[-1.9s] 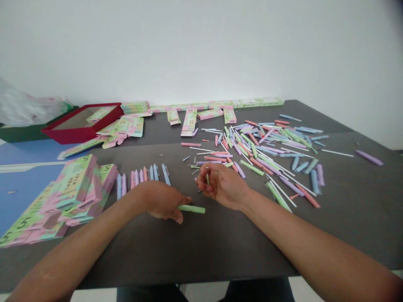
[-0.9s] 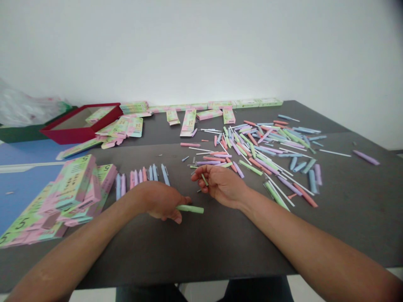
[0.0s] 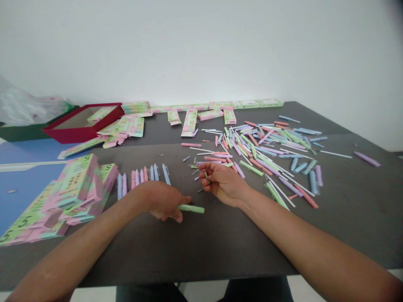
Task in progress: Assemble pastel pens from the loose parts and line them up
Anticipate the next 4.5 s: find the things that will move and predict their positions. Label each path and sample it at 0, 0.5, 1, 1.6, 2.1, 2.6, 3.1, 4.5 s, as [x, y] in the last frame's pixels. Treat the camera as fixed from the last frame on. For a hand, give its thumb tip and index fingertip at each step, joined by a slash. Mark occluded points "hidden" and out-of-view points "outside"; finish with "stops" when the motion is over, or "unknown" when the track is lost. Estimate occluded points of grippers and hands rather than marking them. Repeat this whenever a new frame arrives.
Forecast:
green pen barrel: [190, 209] [190, 209] [188, 199] [189, 201] [183, 188] [183, 188] [182, 188] [178, 186]
small green pen clicker: [206, 175] [207, 174] [211, 171] [213, 170] [218, 165] [217, 169] [216, 171] [219, 178]
left hand: [177, 220]/[189, 205] [177, 221]/[190, 204] [176, 210]/[186, 192] [176, 214]/[186, 200] [175, 202]/[183, 189] unknown
right hand: [208, 182]/[202, 168] [208, 181]/[203, 166] [212, 177]/[208, 161] [216, 178]/[210, 160] [213, 169]/[215, 158] [212, 163]/[211, 160] [211, 163]/[213, 161] [213, 167]/[210, 163]

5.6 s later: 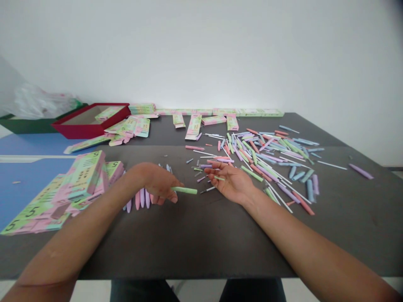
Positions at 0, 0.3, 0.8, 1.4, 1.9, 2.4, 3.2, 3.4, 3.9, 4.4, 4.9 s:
green pen barrel: [184, 190] [184, 191] [186, 194] [187, 196] [187, 198] [187, 198] [180, 182] [180, 182] [180, 183] stops
small green pen clicker: [219, 178] [225, 183] [225, 180] [224, 176] [221, 172] [217, 168] [203, 173] [198, 180] [198, 183] [198, 186] [197, 187]
left hand: [175, 201]/[175, 203] [176, 203]/[175, 204] [175, 205]/[176, 206] [176, 207]/[179, 206] [176, 209]/[177, 209] [176, 208]/[177, 209] [170, 193]/[174, 195] [171, 193]/[174, 196] [171, 195]/[176, 194] [171, 197]/[175, 200] [171, 197]/[177, 200]
right hand: [217, 174]/[213, 164] [217, 163]/[214, 166] [221, 183]/[212, 165] [218, 165]/[214, 161] [227, 179]/[224, 167] [213, 172]/[211, 167] [205, 175]/[208, 176] [203, 182]/[205, 182] [204, 188]/[204, 184] [201, 191]/[200, 187] [198, 190]/[197, 188]

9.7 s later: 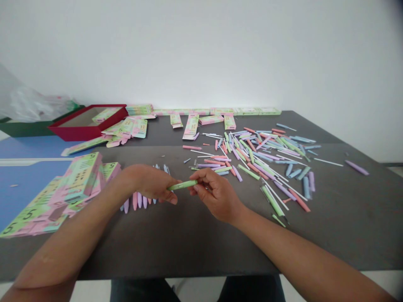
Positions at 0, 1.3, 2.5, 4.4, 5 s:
white ink refill: hidden hidden hidden [203, 171] [194, 179]
left hand: [173, 202]/[175, 200] [178, 200]/[182, 183] [187, 203]/[189, 197] [179, 203]/[191, 184] [180, 207]/[178, 200]
right hand: [197, 187]/[192, 182] [197, 183]/[195, 181] [191, 190]/[183, 183] [219, 149]/[221, 153] [202, 173]/[208, 174]

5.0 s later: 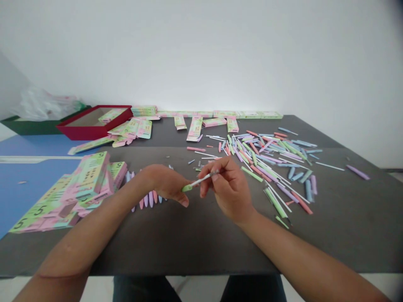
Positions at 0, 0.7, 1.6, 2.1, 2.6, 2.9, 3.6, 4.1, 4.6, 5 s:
green pen barrel: [187, 188] [184, 187] [182, 186] [175, 176] [174, 175] [177, 175] [183, 183] stops
white ink refill: [203, 179] [196, 182] [195, 181] [185, 171] [183, 170] [185, 171] [193, 179] stops
green tapered pen front section: [229, 173] [229, 173] [229, 173] [229, 173] [229, 173] [227, 169] [223, 161] [217, 166] stops
left hand: [186, 206]/[183, 200] [183, 203]/[182, 200] [182, 203]/[182, 200] [178, 192]/[186, 175] [177, 190]/[185, 174] [177, 193]/[185, 176] [182, 200]/[184, 195] [182, 200]/[181, 199] [182, 200]/[181, 196] [182, 200]/[177, 200]
right hand: [211, 173]/[216, 174] [202, 185]/[204, 180] [191, 194]/[192, 182] [245, 158]/[244, 160] [237, 168]/[235, 166] [232, 170]/[226, 169] [219, 167]/[221, 160] [212, 172]/[215, 166] stops

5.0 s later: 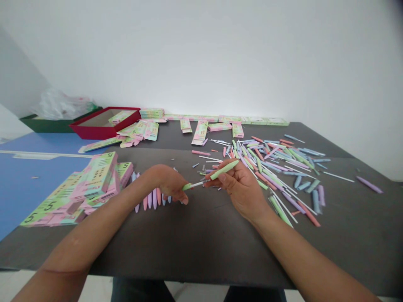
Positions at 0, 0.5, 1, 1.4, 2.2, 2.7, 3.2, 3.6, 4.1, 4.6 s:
green pen barrel: [187, 187] [187, 187] [188, 192] [188, 193] [188, 194] [190, 196] stops
green tapered pen front section: [225, 169] [221, 174] [206, 188] [205, 189] [205, 190] [208, 192] [208, 191] [208, 192] [208, 193] [206, 190]
left hand: [186, 203]/[180, 203] [186, 204]/[180, 204] [187, 208]/[182, 205] [186, 210]/[186, 203] [189, 212]/[185, 205] [189, 214]/[187, 206] [189, 213]/[184, 208] [189, 215]/[187, 207] [190, 216]/[189, 208] [193, 213]/[195, 200]
right hand: [220, 175]/[222, 170] [216, 180]/[219, 175] [203, 194]/[201, 188] [201, 194]/[203, 193] [208, 197]/[203, 191] [200, 196]/[210, 197] [216, 197]/[209, 187] [207, 196]/[214, 193] [210, 195]/[220, 198] [211, 180]/[222, 197]

